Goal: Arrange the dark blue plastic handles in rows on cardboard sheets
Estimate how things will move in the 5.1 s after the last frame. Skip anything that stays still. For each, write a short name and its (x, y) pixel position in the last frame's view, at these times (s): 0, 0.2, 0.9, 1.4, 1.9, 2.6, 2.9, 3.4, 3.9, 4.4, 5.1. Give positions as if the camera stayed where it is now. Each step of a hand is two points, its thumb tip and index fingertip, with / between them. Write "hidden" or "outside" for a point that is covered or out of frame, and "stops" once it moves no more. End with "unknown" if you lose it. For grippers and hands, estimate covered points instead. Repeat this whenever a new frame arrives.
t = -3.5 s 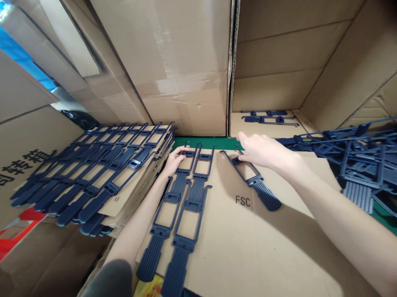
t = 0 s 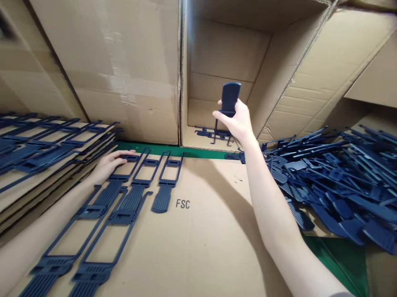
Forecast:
long dark blue plastic handle: (228, 111) (187, 118) (153, 257) (148, 257) (148, 265) (147, 269) (147, 270) (147, 266) (148, 263) (139, 266) (140, 265)
right hand: (215, 114)/(216, 106) (172, 124)/(168, 121) (150, 294)/(133, 264) (161, 224)/(158, 219) (162, 226)/(156, 228) outside/(123, 265) outside/(123, 262) (147, 282)/(140, 256) (156, 251)/(164, 247) (157, 254)/(157, 251) (159, 238)/(159, 229)

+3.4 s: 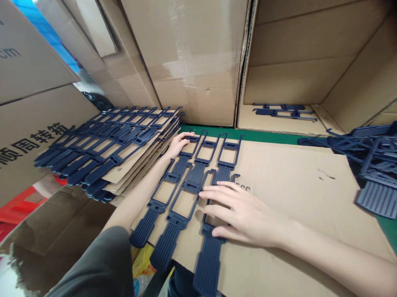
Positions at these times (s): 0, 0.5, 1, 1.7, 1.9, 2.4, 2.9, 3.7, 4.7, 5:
long dark blue plastic handle: (215, 226) (215, 225) (208, 224) (211, 224) (211, 225) (210, 225) (211, 226) (210, 219) stops
left hand: (189, 142)/(194, 136) (189, 142)/(194, 136) (189, 142)/(195, 137) (189, 142)/(194, 136) (189, 142)/(194, 136) (189, 142)/(194, 136) (188, 135)/(191, 126) (227, 191)/(235, 162) (222, 182)/(232, 157) (234, 158)/(239, 138)
right hand: (214, 237)/(206, 215) (220, 217)/(225, 216) (221, 220)/(219, 217) (221, 207)/(221, 200) (227, 186)/(227, 172) (225, 188)/(224, 173) (225, 197)/(224, 194) (238, 177)/(235, 183) (270, 143)/(263, 147) unknown

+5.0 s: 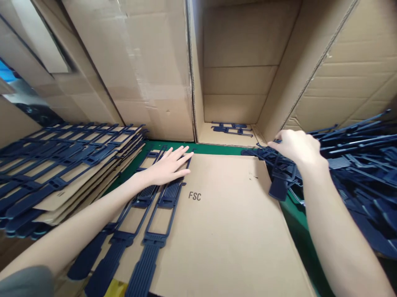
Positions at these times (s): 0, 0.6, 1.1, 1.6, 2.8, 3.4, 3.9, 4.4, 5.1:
short dark blue plastic handle: (281, 175) (283, 172) (283, 167) (237, 191) (204, 179) (197, 180) stops
long dark blue plastic handle: hidden hidden hidden hidden hidden hidden hidden (275, 157) (232, 191)
left hand: (189, 173)/(194, 155) (191, 163)/(190, 153) (192, 164)/(191, 154) unknown

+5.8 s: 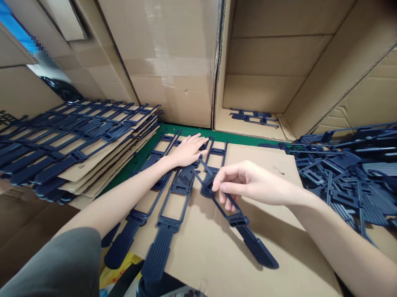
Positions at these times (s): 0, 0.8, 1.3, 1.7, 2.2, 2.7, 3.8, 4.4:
long dark blue plastic handle: (236, 215) (205, 210) (203, 223) (202, 231) (202, 236) (198, 233) stops
right hand: (217, 188)/(216, 195) (220, 187)/(214, 186) (221, 204)/(220, 205) (225, 210)/(223, 216) (223, 214)/(221, 220) (213, 213)/(212, 213) (211, 203)/(204, 188) (220, 195)/(219, 195)

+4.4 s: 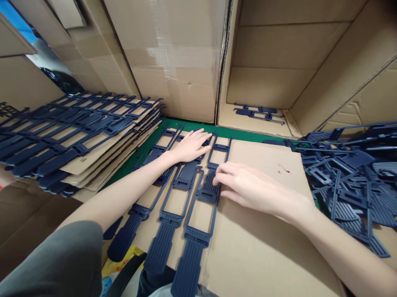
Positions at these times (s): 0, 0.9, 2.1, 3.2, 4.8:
short dark blue plastic handle: hidden hidden (326, 115) (253, 170) (240, 166)
right hand: (223, 191)/(221, 191) (216, 199)/(214, 201) (342, 118)/(328, 117) (252, 152)/(248, 152) (305, 144)/(301, 133)

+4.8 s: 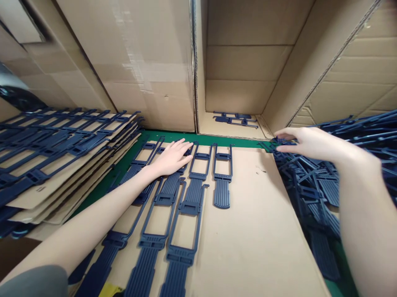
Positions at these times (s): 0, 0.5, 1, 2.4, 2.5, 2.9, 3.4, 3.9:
long dark blue plastic handle: hidden hidden (330, 110) (278, 211) (275, 224) (251, 238) (222, 248) (218, 249)

